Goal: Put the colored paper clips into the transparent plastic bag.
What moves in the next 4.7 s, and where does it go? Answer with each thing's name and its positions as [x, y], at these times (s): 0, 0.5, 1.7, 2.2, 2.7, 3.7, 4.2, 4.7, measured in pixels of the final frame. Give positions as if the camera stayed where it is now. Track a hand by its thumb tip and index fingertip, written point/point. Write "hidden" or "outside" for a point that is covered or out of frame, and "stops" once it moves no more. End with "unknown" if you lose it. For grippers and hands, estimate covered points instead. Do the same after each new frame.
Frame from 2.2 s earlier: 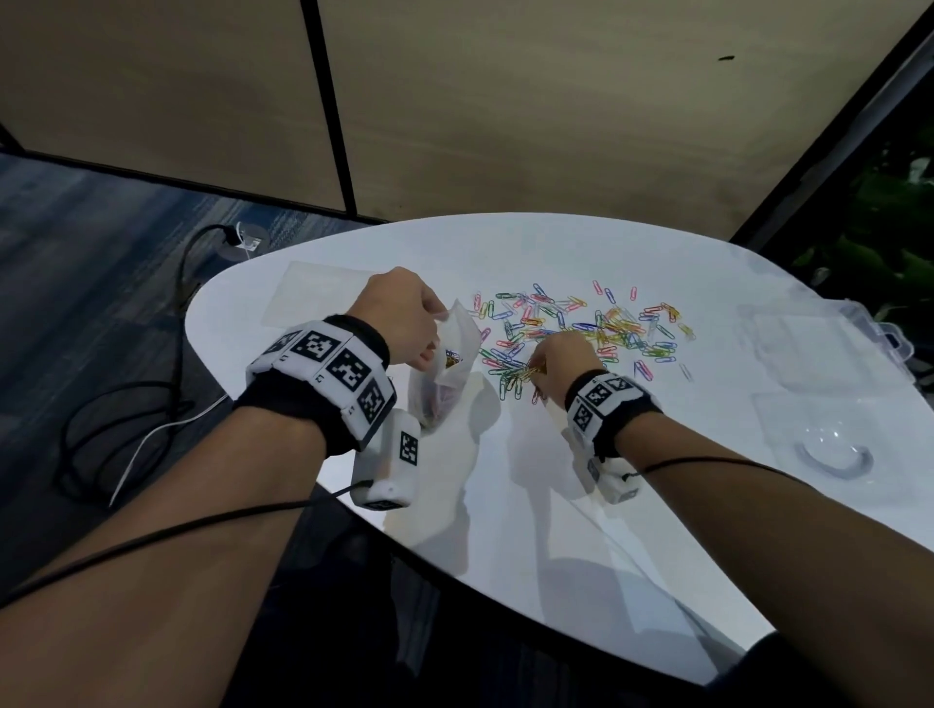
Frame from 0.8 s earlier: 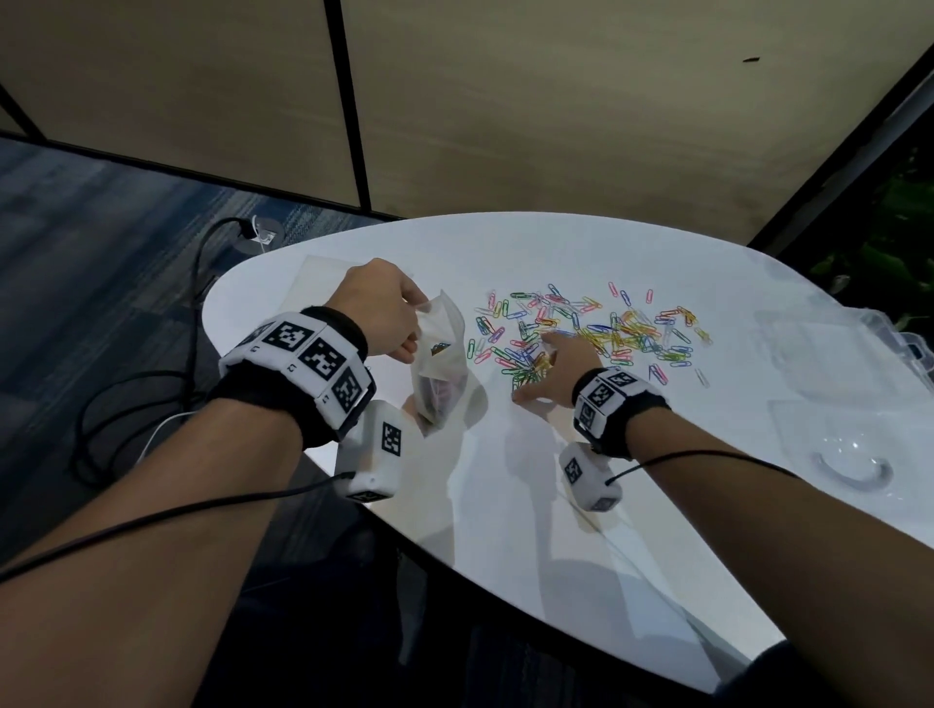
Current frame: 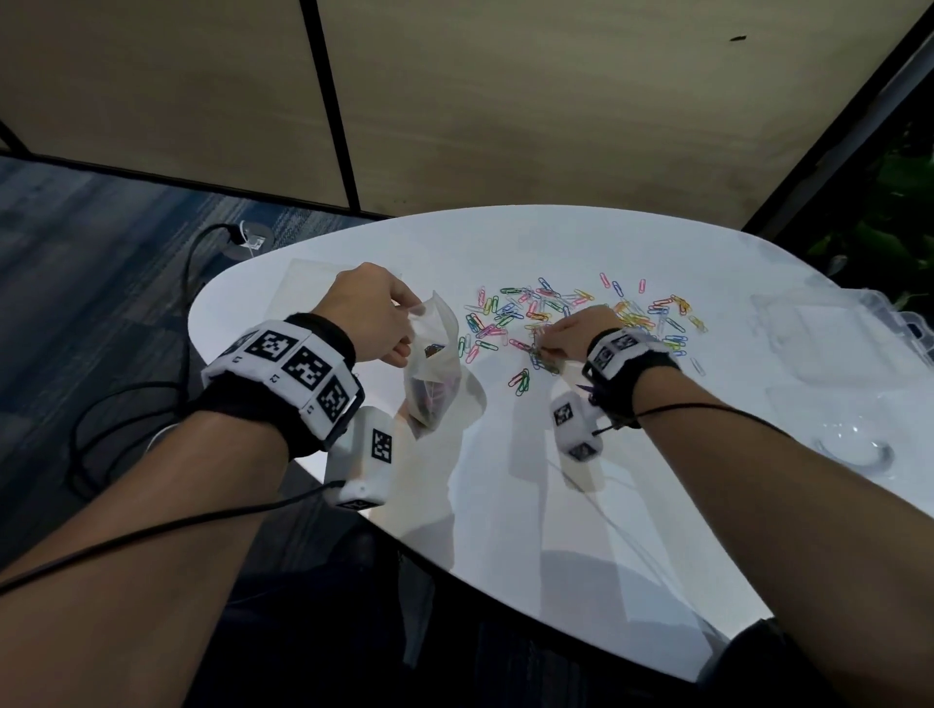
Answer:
transparent plastic bag: [432, 362] [431, 368] [411, 353] [429, 353] [426, 354] [452, 361] [453, 375] [467, 364]
colored paper clips: [540, 345] [416, 303] [493, 371] [484, 296] [592, 324] [588, 331] [469, 337] [593, 340]
left hand: [400, 308]/[419, 314] [394, 314]/[416, 322] [375, 310]/[401, 305] [400, 316]/[426, 311] [393, 310]/[419, 310] [426, 319]/[452, 318] [444, 321]/[467, 317] [446, 321]/[468, 320]
right hand: [538, 339]/[545, 336] [422, 306]/[420, 305] [506, 367]/[506, 377] [486, 292]/[484, 289] [480, 403]/[461, 367] [599, 330]/[597, 339] [473, 322]/[466, 331] [712, 477]/[722, 440]

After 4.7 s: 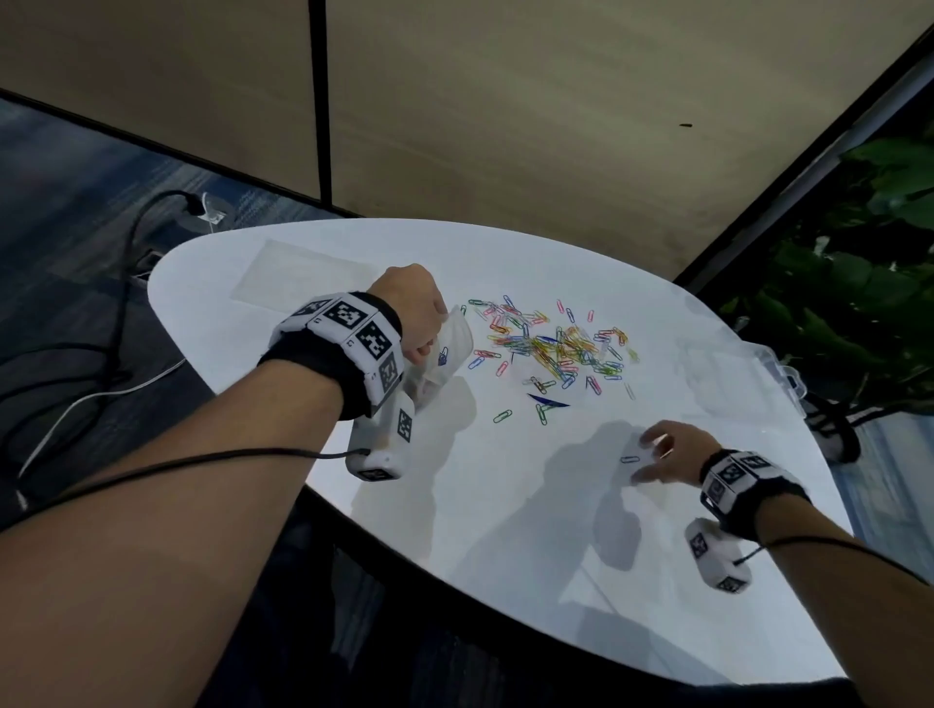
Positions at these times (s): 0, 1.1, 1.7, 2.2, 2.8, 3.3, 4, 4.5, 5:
transparent plastic bag: [442, 359] [437, 362] [436, 357] [414, 350] [414, 351] [425, 355] stops
colored paper clips: [555, 350] [517, 354] [473, 295] [533, 343] [472, 332] [486, 307] [568, 348] [569, 345] [549, 358]
left hand: [429, 317]/[447, 319] [422, 317]/[446, 318] [419, 311]/[442, 309] [391, 301]/[409, 300] [393, 303]/[408, 304] [410, 310]/[424, 311] [397, 307]/[413, 306] [397, 310]/[415, 310] [405, 310]/[420, 310]
right hand: [633, 484]/[644, 454] [518, 350]/[514, 352] [470, 299]/[461, 295] [497, 303]/[502, 294] [493, 345]/[486, 358] [492, 314]/[486, 302] [468, 393]/[464, 353] [531, 388]/[521, 361] [550, 356]/[546, 351]

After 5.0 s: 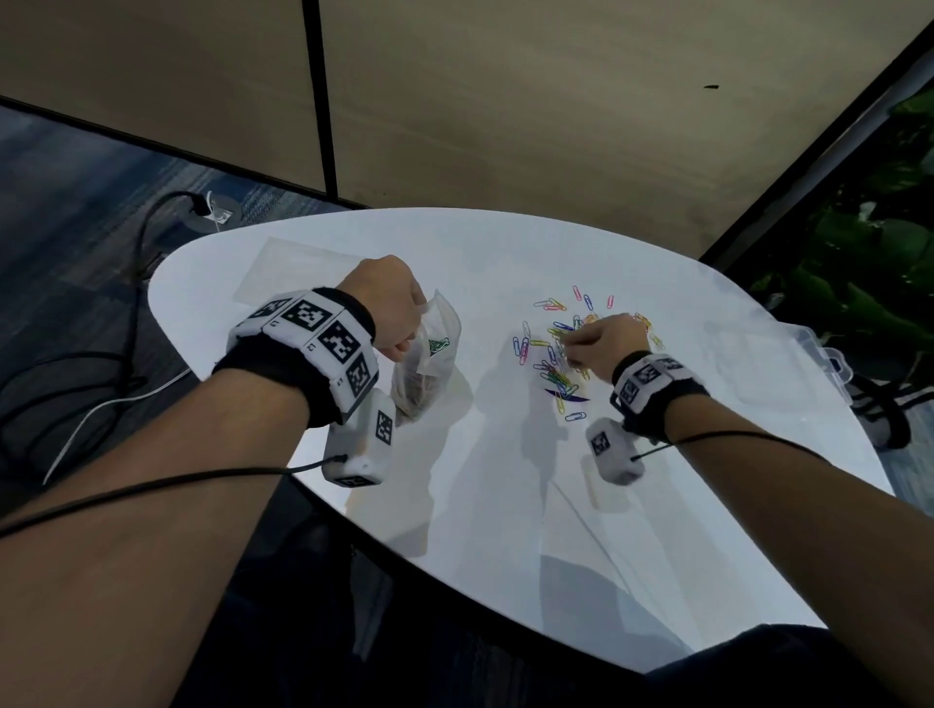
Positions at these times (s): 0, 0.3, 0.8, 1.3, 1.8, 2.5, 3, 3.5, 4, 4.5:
transparent plastic bag: [429, 355] [435, 357] [432, 373] [433, 354] [431, 356] [431, 356] [434, 356] [434, 355] [436, 358] [439, 360]
colored paper clips: [566, 350] [485, 304] [458, 338] [570, 348] [566, 348] [541, 359] [500, 283] [539, 355] [539, 355] [564, 372]
left hand: [407, 309]/[424, 307] [416, 311]/[434, 308] [430, 332]/[454, 328] [409, 307]/[433, 302] [401, 312]/[424, 302] [409, 312]/[429, 304] [414, 315]/[437, 307] [418, 305]/[438, 306] [420, 311]/[440, 311] [424, 316]/[444, 311]
right hand: [567, 349]/[563, 343] [496, 302]/[488, 297] [463, 337]/[450, 335] [563, 376]/[575, 345] [534, 375]/[550, 340] [556, 362]/[546, 358] [507, 286]/[501, 284] [512, 301]/[497, 297] [541, 383]/[524, 356] [563, 361]/[577, 381]

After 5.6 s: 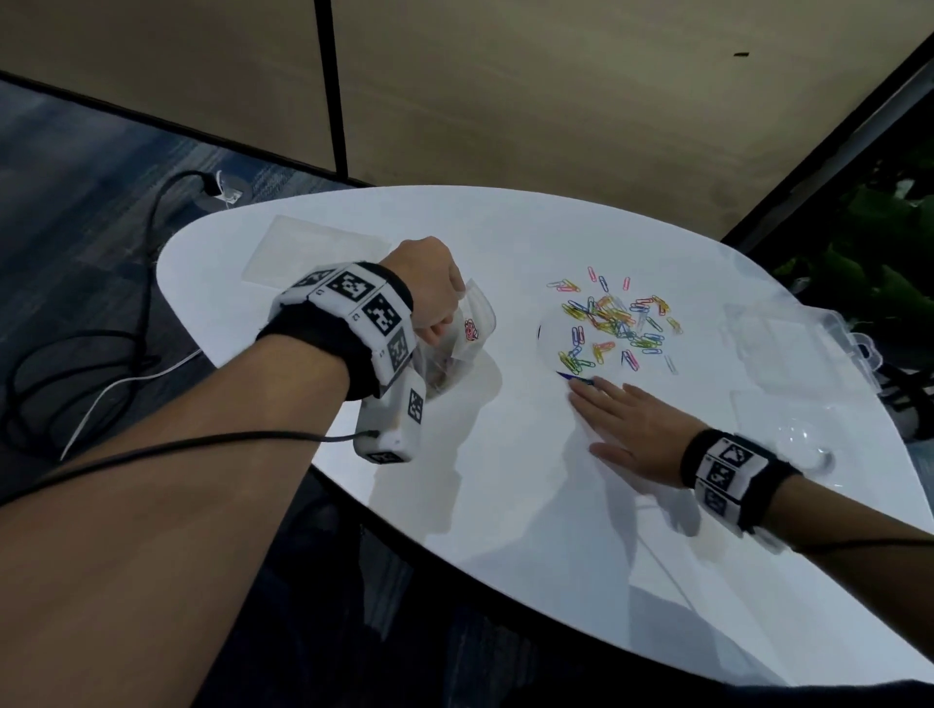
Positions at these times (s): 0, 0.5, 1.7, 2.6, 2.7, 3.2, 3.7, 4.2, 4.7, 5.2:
transparent plastic bag: [457, 339] [458, 347] [472, 344] [488, 327] [489, 327] [493, 329] [494, 327] [487, 327] [489, 329] [500, 339]
colored paper clips: [610, 328] [607, 309] [499, 301] [620, 315] [616, 325] [583, 358] [552, 278] [592, 344] [589, 350] [631, 349]
left hand: [442, 293]/[465, 295] [440, 298]/[464, 299] [473, 289]/[495, 287] [469, 283]/[499, 278] [470, 283]/[498, 277] [474, 284]/[501, 280] [478, 286]/[501, 283] [473, 283]/[490, 280] [472, 286]/[491, 283] [479, 299]/[503, 297]
right hand: [591, 440]/[579, 393] [599, 343]/[579, 314] [498, 290]/[495, 305] [545, 333]/[543, 309] [553, 331]/[553, 330] [591, 353]/[579, 359] [563, 254]/[555, 254] [550, 246]/[541, 249] [576, 313]/[575, 295] [585, 387]/[580, 383]

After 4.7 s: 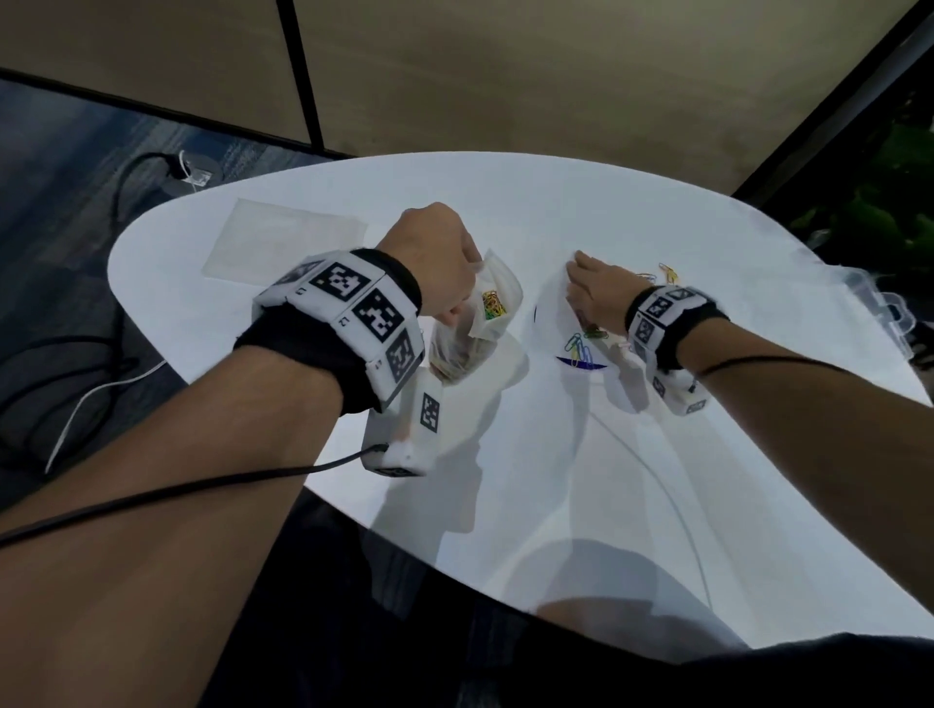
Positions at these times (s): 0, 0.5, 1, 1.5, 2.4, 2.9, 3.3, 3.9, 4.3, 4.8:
transparent plastic bag: [476, 318] [488, 330] [516, 339] [568, 320] [561, 323] [551, 326] [532, 334] [539, 321] stops
colored paper clips: [591, 328] [636, 326] [634, 331] [647, 343] [609, 348] [651, 279] [559, 281] [598, 358] [629, 347] [633, 265]
left hand: [452, 271]/[476, 265] [461, 287]/[489, 282] [515, 285]/[543, 289] [561, 264]/[583, 262] [555, 259]/[574, 265] [542, 263]/[560, 267] [538, 267]/[555, 262] [524, 254]/[544, 255] [528, 253]/[549, 259] [523, 260]/[544, 265]
right hand: [575, 289]/[574, 268] [587, 371]/[581, 366] [623, 306]/[620, 302] [669, 240]/[655, 242] [632, 329]/[624, 310] [652, 282]/[655, 280] [562, 290]/[558, 288] [574, 323]/[577, 297] [616, 370]/[612, 377] [632, 262]/[634, 259]

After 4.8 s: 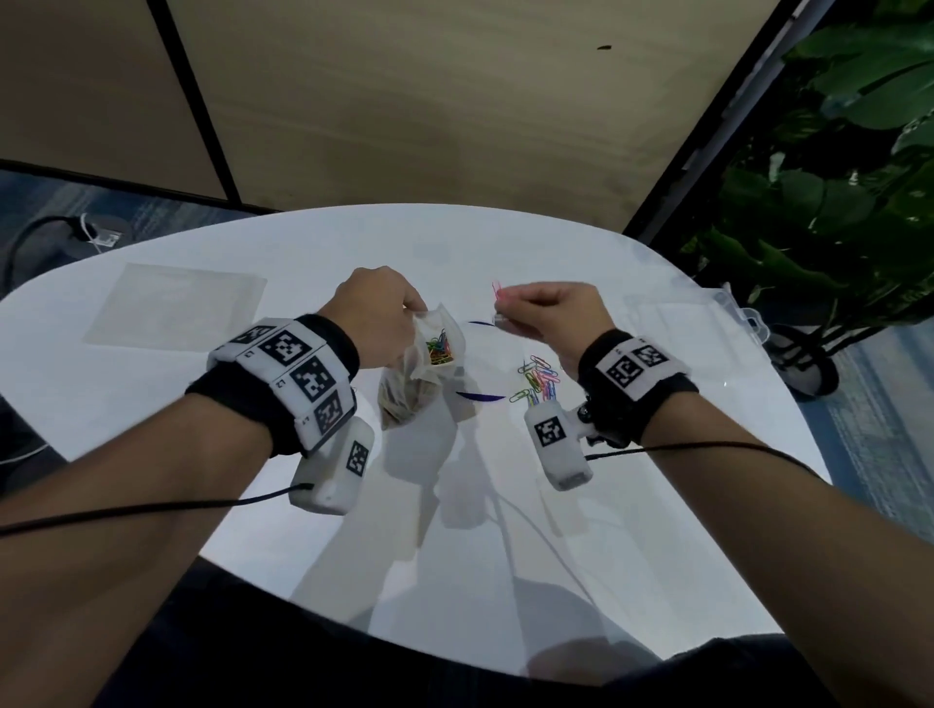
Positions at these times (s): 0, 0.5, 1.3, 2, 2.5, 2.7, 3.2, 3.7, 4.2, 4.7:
colored paper clips: [499, 307] [535, 385] [522, 393] [511, 406] [531, 410] [514, 400] [492, 404] [501, 399] [424, 341] [495, 409]
right hand: [498, 304]/[499, 301] [542, 324]/[534, 319] [547, 386]/[535, 399] [461, 310]/[453, 305] [533, 447]/[553, 400] [510, 423]/[522, 383] [508, 404]/[505, 408] [510, 373]/[512, 367] [436, 325]/[434, 313] [501, 416]/[504, 406]

